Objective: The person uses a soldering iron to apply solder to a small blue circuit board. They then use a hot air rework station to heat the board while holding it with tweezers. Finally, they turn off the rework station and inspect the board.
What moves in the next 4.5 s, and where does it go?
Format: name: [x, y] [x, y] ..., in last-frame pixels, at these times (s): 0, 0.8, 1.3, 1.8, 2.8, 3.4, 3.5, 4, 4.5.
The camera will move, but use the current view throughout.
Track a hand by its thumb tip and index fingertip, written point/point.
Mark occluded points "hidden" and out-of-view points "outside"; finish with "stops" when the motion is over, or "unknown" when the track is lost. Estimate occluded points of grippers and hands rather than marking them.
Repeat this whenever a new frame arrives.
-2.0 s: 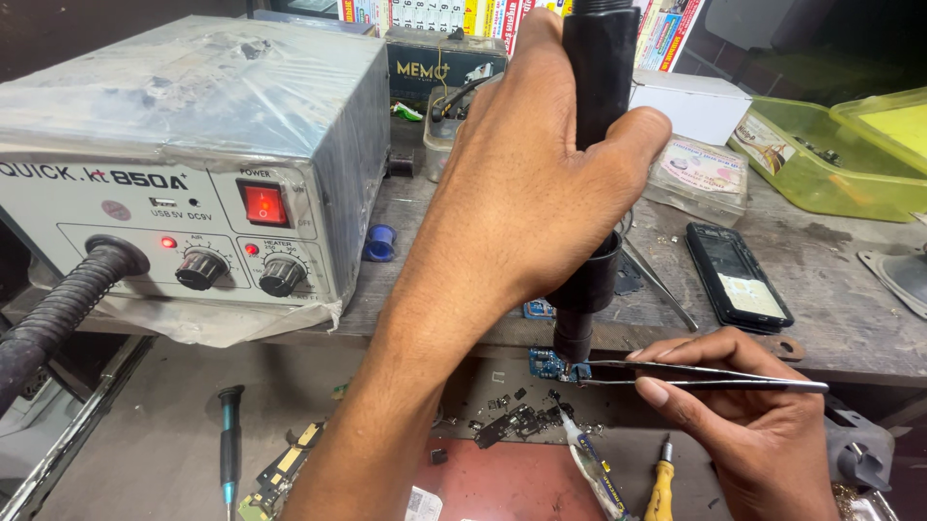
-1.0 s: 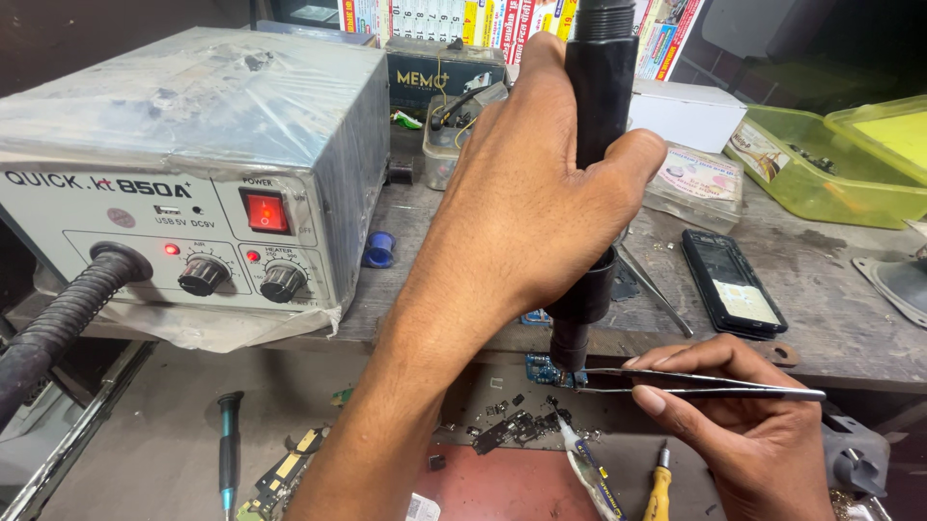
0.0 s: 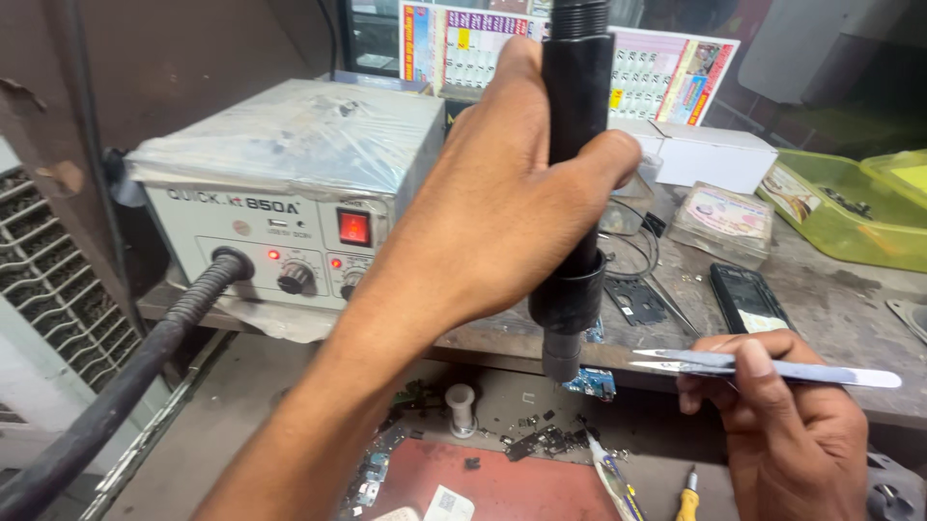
black hot air gun: [574, 159] hidden outside [18, 205] [53, 158] [84, 154] [85, 155] [99, 159] [100, 177]
metal tweezers: [765, 369] [601, 405] [471, 370] [462, 261] [414, 214] stops
left hand: [621, 142]/[571, 106] [74, 119]/[91, 161] [25, 261]/[54, 252] [74, 248]/[84, 240] [119, 188]/[114, 196] [136, 182]/[136, 196] [133, 183]/[133, 199] [148, 181]/[145, 198] [96, 249]/[168, 243]
right hand: [747, 352]/[716, 355] [622, 371]/[549, 374] [426, 358]/[410, 330] [398, 255]/[414, 227] [374, 233]/[380, 177] [368, 238]/[376, 174] stops

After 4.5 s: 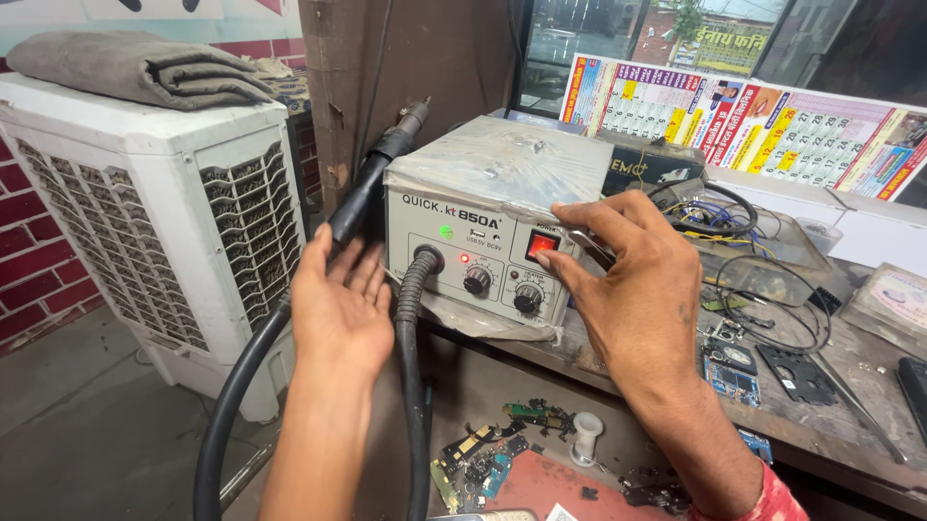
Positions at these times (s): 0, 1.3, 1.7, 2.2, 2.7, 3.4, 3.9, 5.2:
metal tweezers: [591, 247] [569, 235] [565, 241] [556, 258] [555, 278] [884, 432] [835, 429] [840, 406]
blue phone circuit board: [731, 382] [731, 382] [731, 382] [731, 382] [731, 382] [731, 382] [739, 385] [729, 433]
rusty flat metal blade: [782, 430] [782, 430] [782, 430] [782, 430] [782, 430] [761, 415] [764, 417] [771, 384]
left hand: [324, 233]/[361, 237] [528, 259]/[523, 195] [507, 272]/[522, 197] [492, 282]/[521, 197] [500, 287]/[519, 195] [664, 451]/[680, 405] [687, 427]/[711, 408] [665, 477]/[687, 445]
right hand: [541, 262]/[559, 206] [541, 255]/[560, 202] [540, 253]/[560, 206] [540, 261]/[558, 205] [550, 261]/[556, 204] [777, 422]/[784, 384] [766, 441]/[778, 401] [779, 408]/[799, 379]

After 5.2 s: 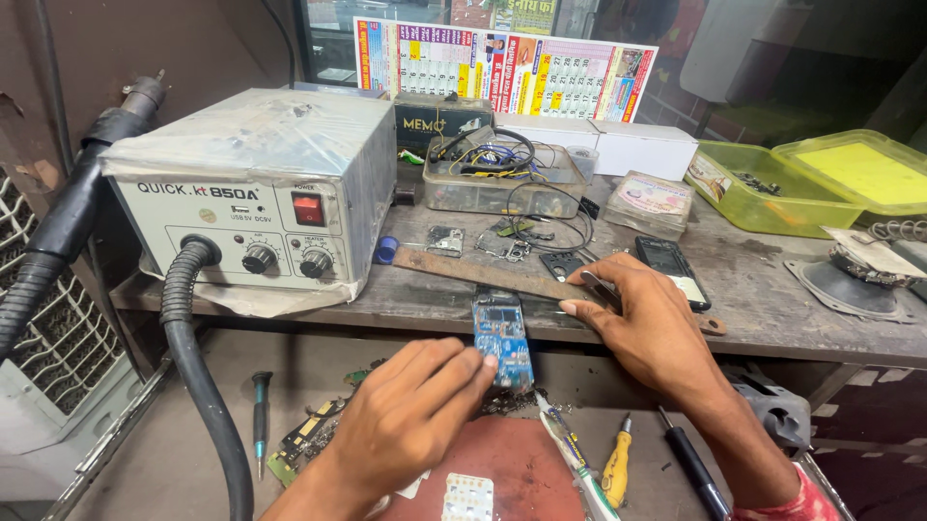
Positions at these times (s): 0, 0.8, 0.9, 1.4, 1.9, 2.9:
metal tweezers: [603, 291] [591, 297] [593, 302] [631, 410] [614, 434] [627, 460]
blue phone circuit board: [501, 336] [489, 366] [491, 362] [508, 367] [524, 401] [518, 439]
rusty flat metal blade: [550, 288] [556, 304] stops
left hand: [475, 392]/[483, 358] [466, 384]/[468, 354] [465, 380]/[467, 347] [479, 383]/[483, 351] [492, 417]/[504, 384] [492, 437]/[496, 401]
right hand: [564, 306]/[577, 279] [561, 315]/[579, 286] [559, 318]/[574, 285] [583, 364]/[547, 366] [573, 378]/[540, 406] [548, 461]/[564, 445]

